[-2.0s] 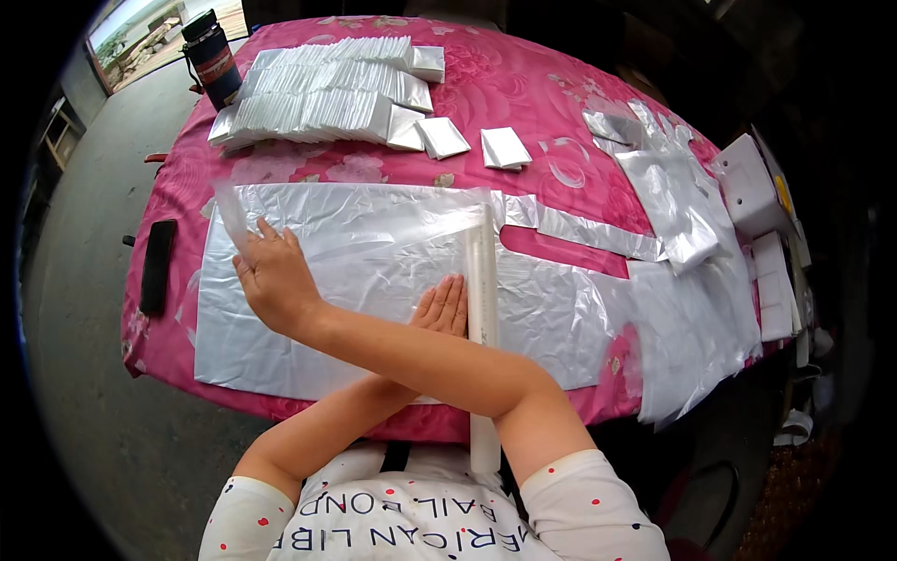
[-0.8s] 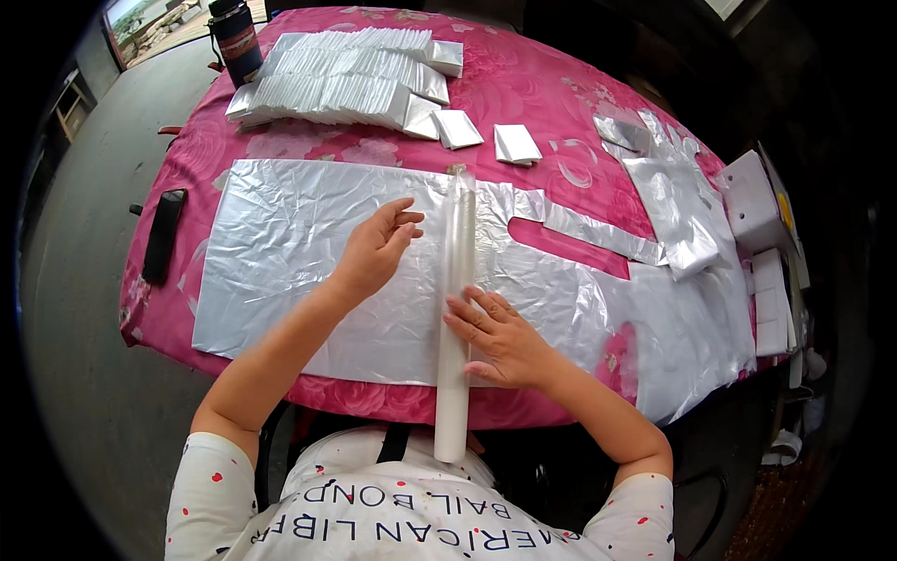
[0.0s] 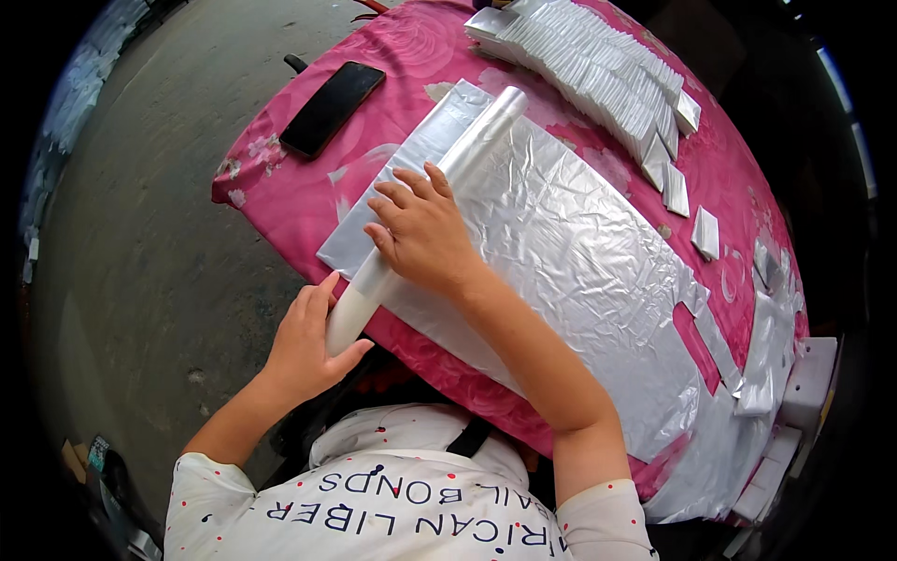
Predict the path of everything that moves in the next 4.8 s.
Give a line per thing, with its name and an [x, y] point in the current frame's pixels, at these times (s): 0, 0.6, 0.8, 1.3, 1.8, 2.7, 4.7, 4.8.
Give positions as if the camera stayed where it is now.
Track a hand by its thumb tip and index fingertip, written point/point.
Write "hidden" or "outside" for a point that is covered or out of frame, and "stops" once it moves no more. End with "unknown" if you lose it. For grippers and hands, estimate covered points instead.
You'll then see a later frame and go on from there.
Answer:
white plastic pipe: [416, 217] [502, 263] [534, 287] [508, 322] [469, 357] [409, 399] [558, 376] [560, 369]
translucent plastic bag: [435, 194] [522, 223] [560, 253] [527, 298] [503, 337] [610, 333] [555, 327] [555, 328]
left hand: [360, 339]/[335, 274] [459, 409]/[470, 366] [466, 428]/[484, 400] [468, 376]/[463, 385] [430, 397]/[421, 415] [366, 425]/[377, 422] [489, 427]/[528, 426] [489, 427]/[528, 426]
right hand: [373, 228]/[373, 200] [523, 216]/[518, 202] [573, 259]/[560, 234] [577, 279]/[567, 262] [621, 272]/[607, 285] [697, 302]/[692, 306] [561, 389]/[573, 357] [563, 384]/[575, 351]

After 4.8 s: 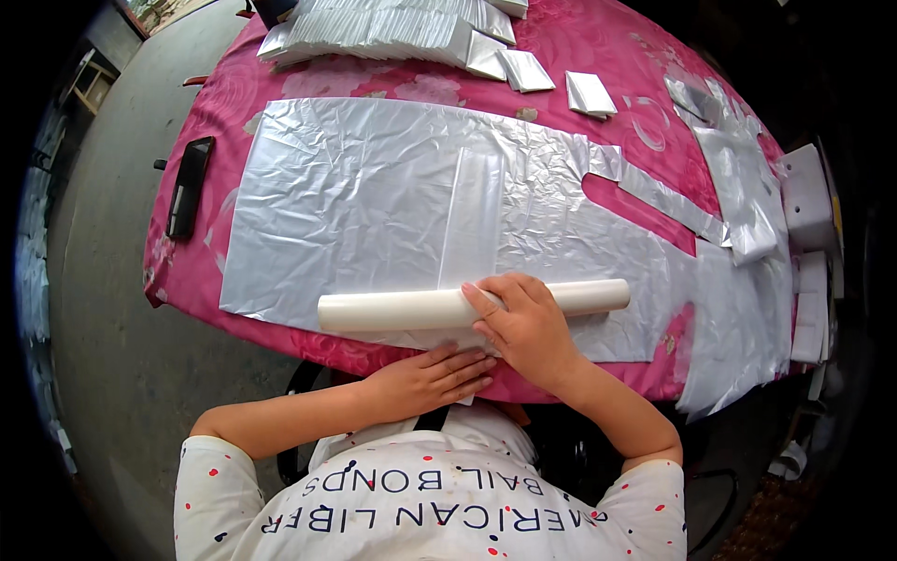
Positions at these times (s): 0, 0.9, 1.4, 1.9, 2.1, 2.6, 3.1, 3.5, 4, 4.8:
white plastic pipe: [474, 306] [488, 201] stops
translucent plastic bag: [468, 266] [465, 285] [462, 254] [468, 242] [473, 245] [473, 284] [466, 331] [470, 301] stops
left hand: [447, 392]/[486, 376] [431, 370]/[461, 329] [446, 306]/[446, 250] [461, 346]/[464, 278] [453, 330]/[463, 279] [447, 337]/[455, 326] [432, 367]/[455, 350] [443, 331]/[435, 278] [441, 308]/[419, 247] [494, 347]/[469, 258]
right hand: [484, 319]/[470, 282] [483, 331]/[466, 305] [482, 276]/[484, 279] [490, 298]/[491, 266] [496, 294]/[477, 264] [495, 303]/[477, 287] [490, 360]/[476, 344] [491, 320]/[492, 321] [484, 300]/[491, 316] [510, 327]/[522, 321]

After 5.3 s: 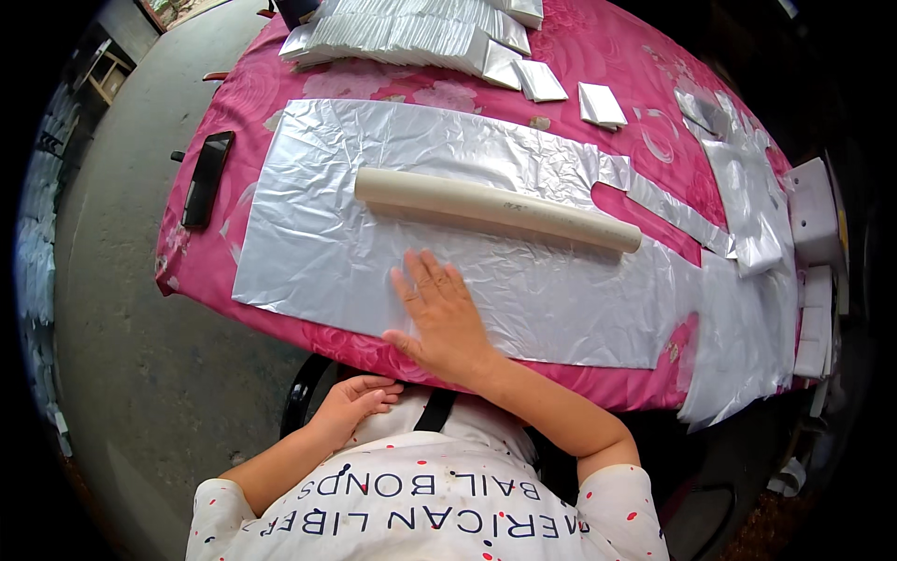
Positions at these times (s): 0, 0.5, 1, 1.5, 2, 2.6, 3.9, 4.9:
white plastic pipe: [499, 208] [499, 208] [499, 208] [489, 208] [543, 291] [568, 300] [558, 297] [560, 295]
translucent plastic bag: [432, 309] [376, 382] [601, 103] stops
translucent plastic bag: [442, 238] [442, 238] [442, 238] [442, 238] [442, 238] [528, 250] [451, 252] [454, 225]
left hand: [384, 396]/[394, 387] [369, 401]/[372, 373] [392, 387]/[394, 357] [421, 356]/[434, 318] [549, 337]/[552, 283] [567, 345]/[580, 300] [312, 250]/[316, 244] [534, 283]/[541, 236]
right hand: [387, 336]/[396, 275] [395, 371]/[396, 361] [606, 105]/[610, 107] [557, 229]/[564, 200] [638, 307]/[653, 278] [713, 318]/[715, 314] [529, 407]/[563, 392] [570, 209]/[559, 238]

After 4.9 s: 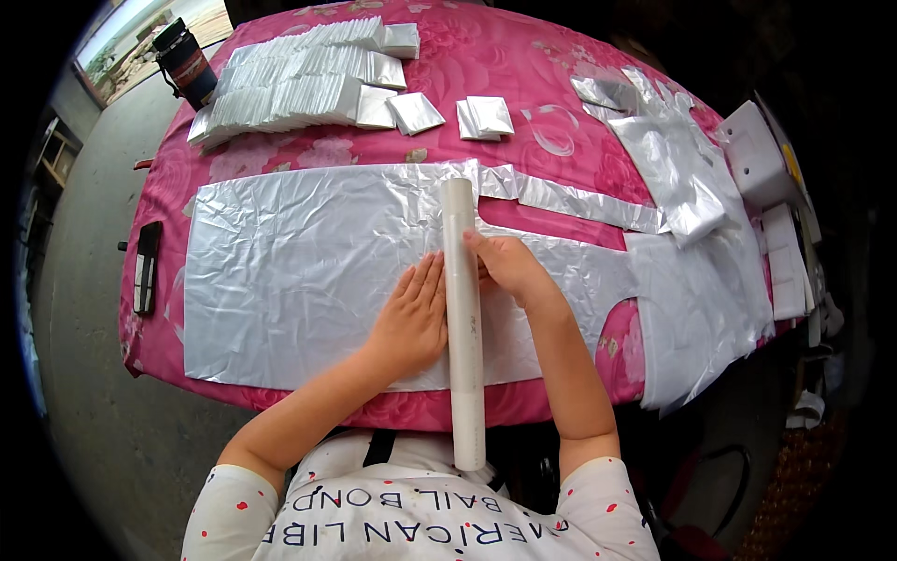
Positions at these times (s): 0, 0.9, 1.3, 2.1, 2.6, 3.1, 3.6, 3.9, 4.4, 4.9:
white plastic pipe: [464, 323] [471, 327] [471, 327] [313, 329] [237, 317] [231, 320] [291, 302] [320, 331] [338, 389] [339, 394]
translucent plastic bag: [357, 273] [332, 275] [322, 270] [267, 288] [241, 280] [238, 271] [297, 263] [329, 285] [343, 354] [342, 357]
left hand: [445, 313]/[445, 266] [454, 315]/[453, 267] [455, 314]/[450, 265] [208, 353]/[212, 313] [243, 425]/[220, 392] [228, 445]/[277, 406] [255, 403]/[303, 379] [299, 394]/[317, 391] [311, 453]/[324, 448] [319, 465]/[321, 445]
right hand: [467, 233]/[465, 263] [305, 200]/[302, 167] [278, 350]/[266, 293] [280, 458]/[255, 428] [225, 324]/[207, 294] [201, 263]/[209, 254] [247, 277]/[269, 250] [287, 300]/[310, 286] [406, 225]/[404, 231] [382, 257]/[392, 271]

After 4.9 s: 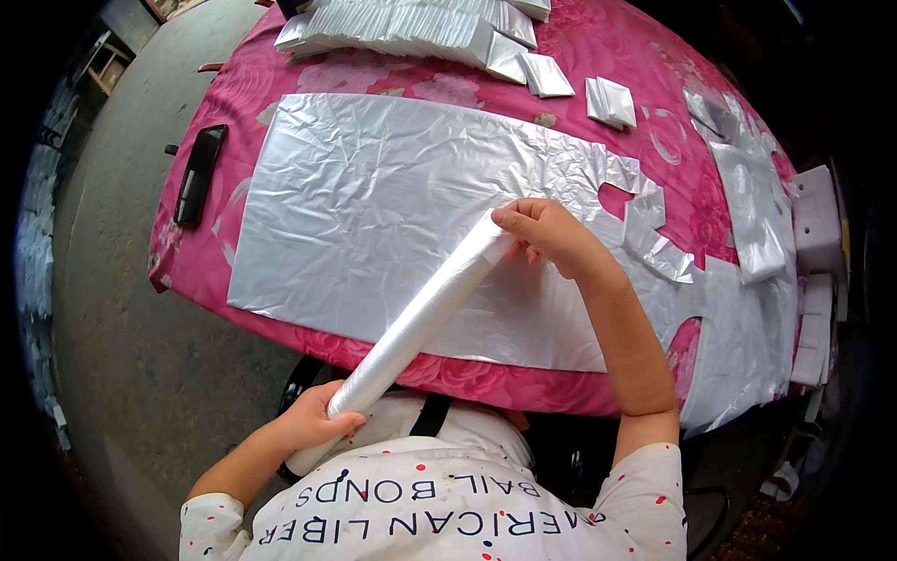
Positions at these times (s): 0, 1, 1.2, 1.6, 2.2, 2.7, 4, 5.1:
white plastic pipe: [397, 346] [433, 379] [434, 301] [456, 295] [501, 263] [504, 289] [614, 212] [582, 211]
translucent plastic bag: [421, 311] [498, 261] [481, 268] [491, 255] [480, 269] [487, 255] [482, 271] [482, 269]
left hand: [364, 422]/[367, 399] [346, 397]/[353, 356] [408, 324]/[418, 272] [440, 414]/[474, 351] [462, 421]/[485, 362] [446, 395]/[485, 356] [482, 306]/[464, 233] [474, 391]/[498, 335]
right hand: [494, 215]/[496, 231] [581, 166]/[581, 172] [549, 162]/[552, 168] [543, 153]/[542, 154] [529, 300]/[532, 251] [544, 321]/[537, 280] [610, 252]/[619, 214] [587, 250]/[597, 199]

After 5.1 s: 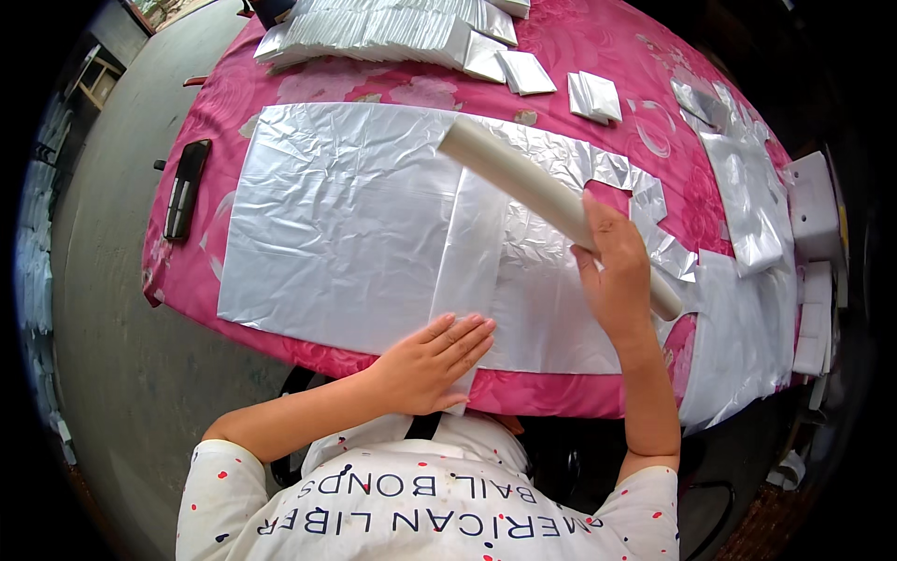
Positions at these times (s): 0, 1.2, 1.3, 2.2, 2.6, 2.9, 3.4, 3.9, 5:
white plastic pipe: [563, 210] [525, 205] stops
translucent plastic bag: [467, 273] [464, 304] [464, 305] [475, 251] [473, 252] [473, 301] [468, 301] [470, 289] [390, 397]
left hand: [464, 397]/[486, 339] [422, 410]/[454, 394] [423, 407]/[455, 389] [464, 342]/[462, 275] [444, 301]/[463, 261] [440, 353]/[463, 326] [438, 337]/[438, 282] [468, 324]/[461, 251] [385, 413]/[413, 367]
right hand: [574, 249]/[581, 197] [485, 351]/[456, 326] [483, 349]/[457, 324] [486, 297]/[497, 282] [505, 293]/[481, 260] [493, 324]/[475, 307] [489, 327]/[488, 322] [481, 299]/[491, 319] [425, 408]/[409, 368]

